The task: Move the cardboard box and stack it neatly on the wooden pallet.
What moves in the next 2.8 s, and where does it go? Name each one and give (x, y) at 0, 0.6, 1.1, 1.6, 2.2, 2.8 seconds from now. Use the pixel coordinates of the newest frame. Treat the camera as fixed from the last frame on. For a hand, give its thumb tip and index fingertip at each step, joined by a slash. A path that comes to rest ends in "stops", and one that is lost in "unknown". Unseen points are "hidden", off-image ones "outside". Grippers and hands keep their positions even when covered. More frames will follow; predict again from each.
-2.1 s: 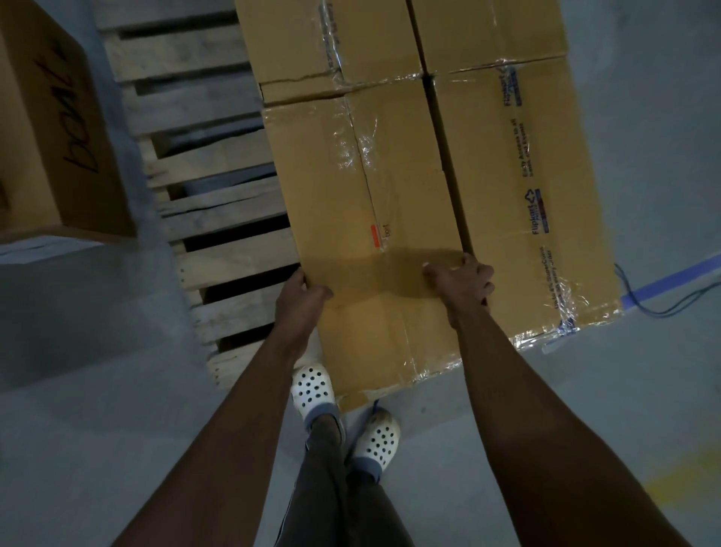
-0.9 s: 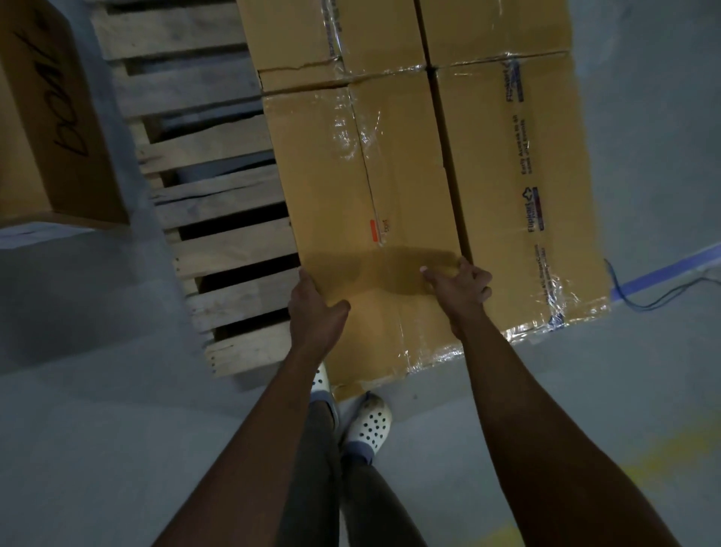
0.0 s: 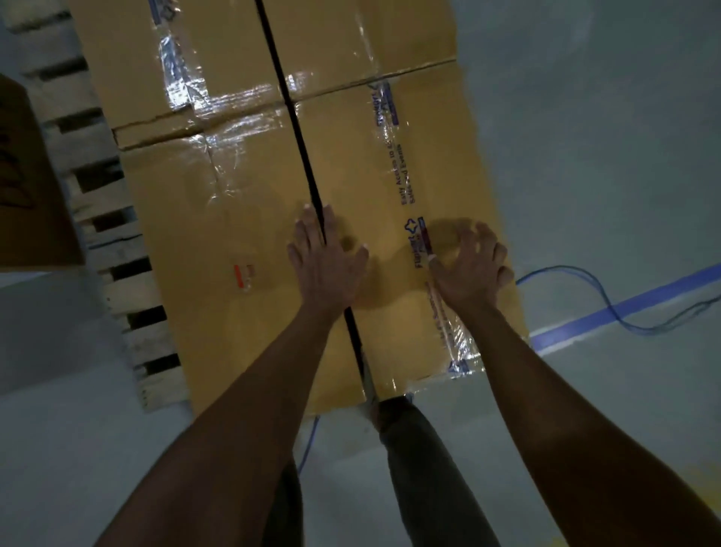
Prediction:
left hand: (364, 246)/(322, 206) (343, 235)/(305, 206) (337, 207)/(300, 185) (335, 200)/(280, 102) (336, 197)/(290, 93) (337, 196)/(291, 94)
right hand: (432, 260)/(460, 228) (435, 214)/(480, 184) (434, 213)/(480, 183) (394, 137)/(454, 66) (392, 110)/(454, 49) (390, 112)/(442, 52)

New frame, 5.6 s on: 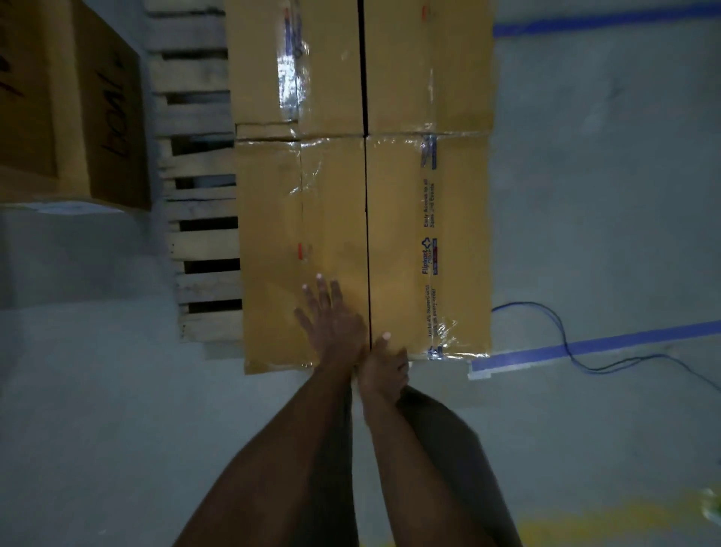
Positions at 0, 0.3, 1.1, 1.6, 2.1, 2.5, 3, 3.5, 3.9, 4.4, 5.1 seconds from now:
cardboard box with clear tape and red mark: (428, 45) (428, 45) (428, 45) (428, 45) (428, 45) (428, 45) (423, 40) (418, 33) stops
left hand: (359, 313)/(331, 281) (395, 375)/(355, 339) (291, 346)/(255, 309) (308, 231)/(279, 205) (374, 125)/(361, 126) (376, 108)/(364, 114) (380, 115)/(366, 114) (372, 152)/(356, 144) (373, 143)/(345, 125) (371, 143)/(351, 131) (384, 174)/(363, 143)
right hand: (388, 334)/(404, 350) (444, 327)/(461, 335) (330, 303)/(355, 299) (362, 226)/(387, 231) (427, 115)/(448, 105) (444, 96)/(479, 94) (439, 96)/(471, 90) (433, 101)/(466, 88) (436, 108)/(456, 90) (382, 142)/(379, 119) (399, 190)/(390, 167)

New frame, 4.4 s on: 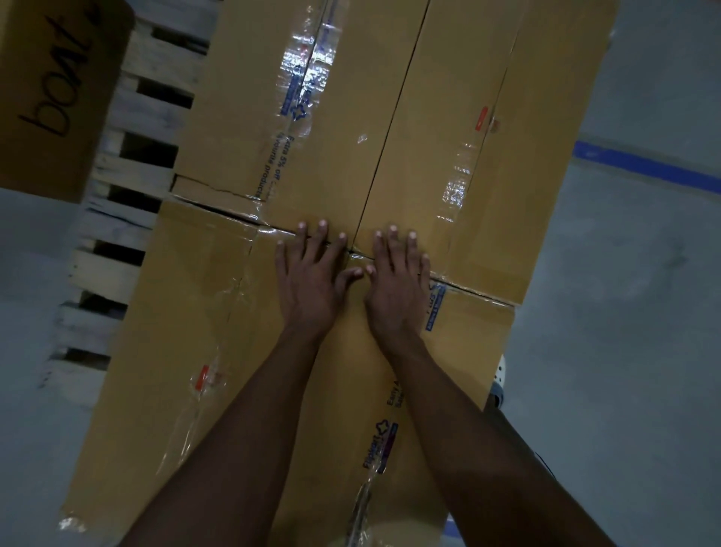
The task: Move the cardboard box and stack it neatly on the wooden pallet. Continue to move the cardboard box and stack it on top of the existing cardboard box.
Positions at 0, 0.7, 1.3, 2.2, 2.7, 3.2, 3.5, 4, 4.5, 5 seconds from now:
left hand: (357, 265)/(338, 235) (359, 316)/(346, 263) outside unknown
right hand: (374, 267)/(383, 234) (367, 358)/(369, 315) outside unknown

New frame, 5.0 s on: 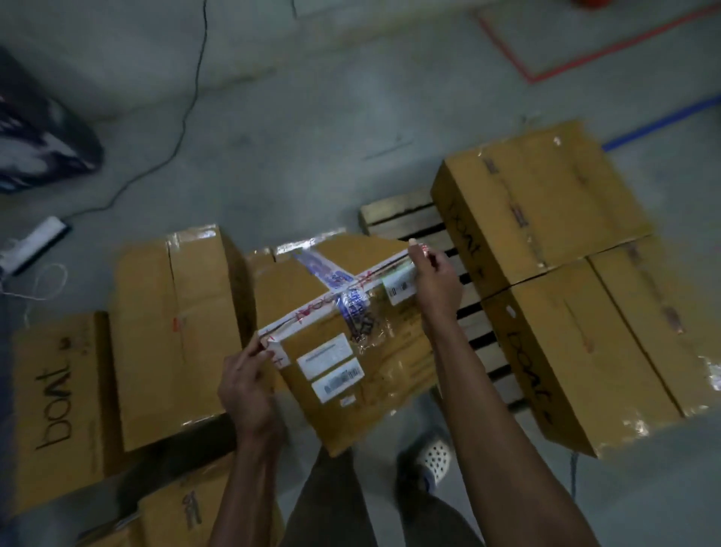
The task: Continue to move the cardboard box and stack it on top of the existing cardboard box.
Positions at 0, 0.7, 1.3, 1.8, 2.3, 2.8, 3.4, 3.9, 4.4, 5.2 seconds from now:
cardboard box with blue and white tape: (344, 310) (495, 331) (421, 204) (413, 230) (429, 225) (433, 227) stops
left hand: (261, 354)/(264, 343) (431, 307)/(434, 309) (411, 276)/(409, 269) (413, 285)/(394, 278) (424, 281)/(404, 264) (436, 303)/(413, 283) (434, 305)/(418, 280) (435, 303)/(413, 282) (437, 301)/(414, 289) (432, 307)/(415, 295)
right hand: (412, 243)/(413, 254) (586, 238)/(588, 242) (491, 245)/(496, 241) (468, 271)/(485, 261) (469, 284)/(497, 275) (471, 298)/(493, 285) (473, 304)/(494, 287) (475, 299)/(490, 285) (490, 286)/(509, 279) (485, 285)/(502, 279)

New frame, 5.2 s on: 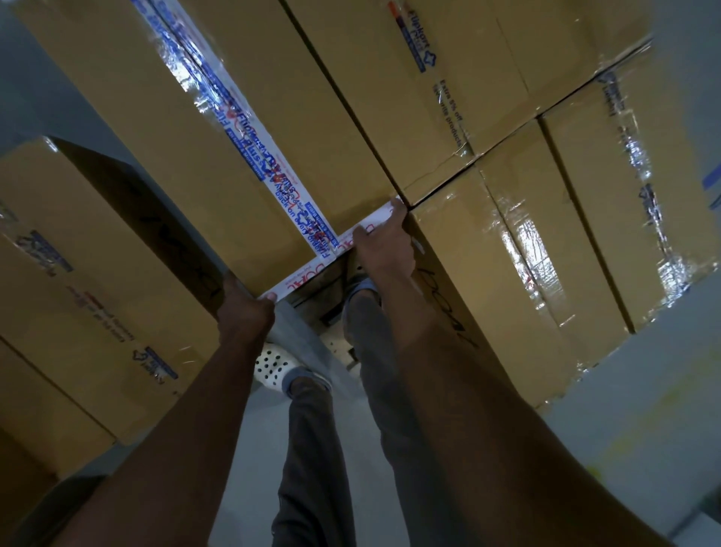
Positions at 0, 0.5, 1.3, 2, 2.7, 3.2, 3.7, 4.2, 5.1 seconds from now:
cardboard box with blue and white tape: (231, 113) (231, 118) (246, 123) (270, 156) stops
cardboard box with Flipkart tape and white paper label: (90, 299) (90, 299) (90, 299) (90, 299) (117, 312) (108, 459) outside outside (456, 438)
left hand: (272, 292)/(238, 272) (275, 298)/(248, 276) (279, 296)/(245, 273) (241, 394)/(226, 377) (142, 423)/(125, 430) outside unknown
right hand: (362, 227)/(394, 203) (364, 234)/(401, 205) (336, 255)/(385, 228) (266, 388)/(275, 355) (192, 374)/(235, 334) (105, 518)/(198, 425) outside outside (555, 511)/(564, 486)

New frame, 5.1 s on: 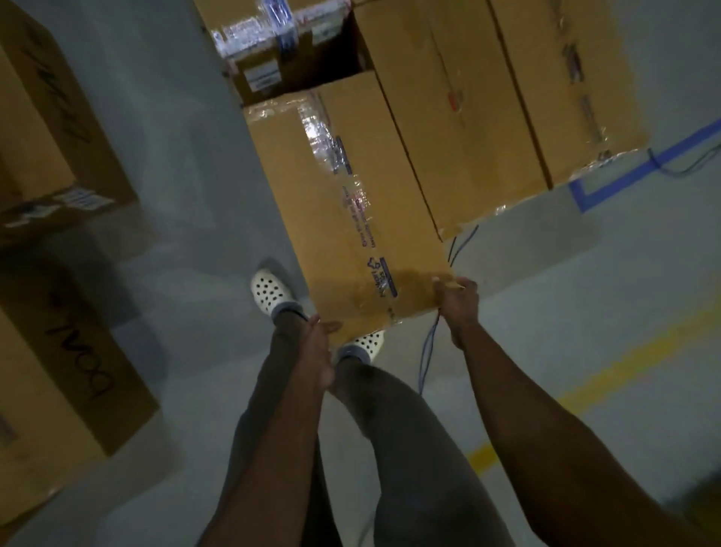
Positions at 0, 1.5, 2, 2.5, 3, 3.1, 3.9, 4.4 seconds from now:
cardboard box with Flipkart tape and white paper label: (355, 209) (337, 177) (329, 145) (328, 130) (337, 142) stops
left hand: (345, 323)/(339, 311) (281, 186)/(274, 172) (268, 156)/(264, 141) (280, 161)/(268, 138) (296, 153)/(265, 134) (298, 152)/(265, 135) (303, 159)/(283, 128) (304, 158)/(286, 127)
right hand: (430, 280)/(451, 284) (365, 164)/(410, 164) (348, 107)/(396, 123) (352, 206)/(391, 213) (374, 214)/(424, 220) (382, 212)/(427, 218) (393, 209)/(426, 217) (393, 194)/(426, 212)

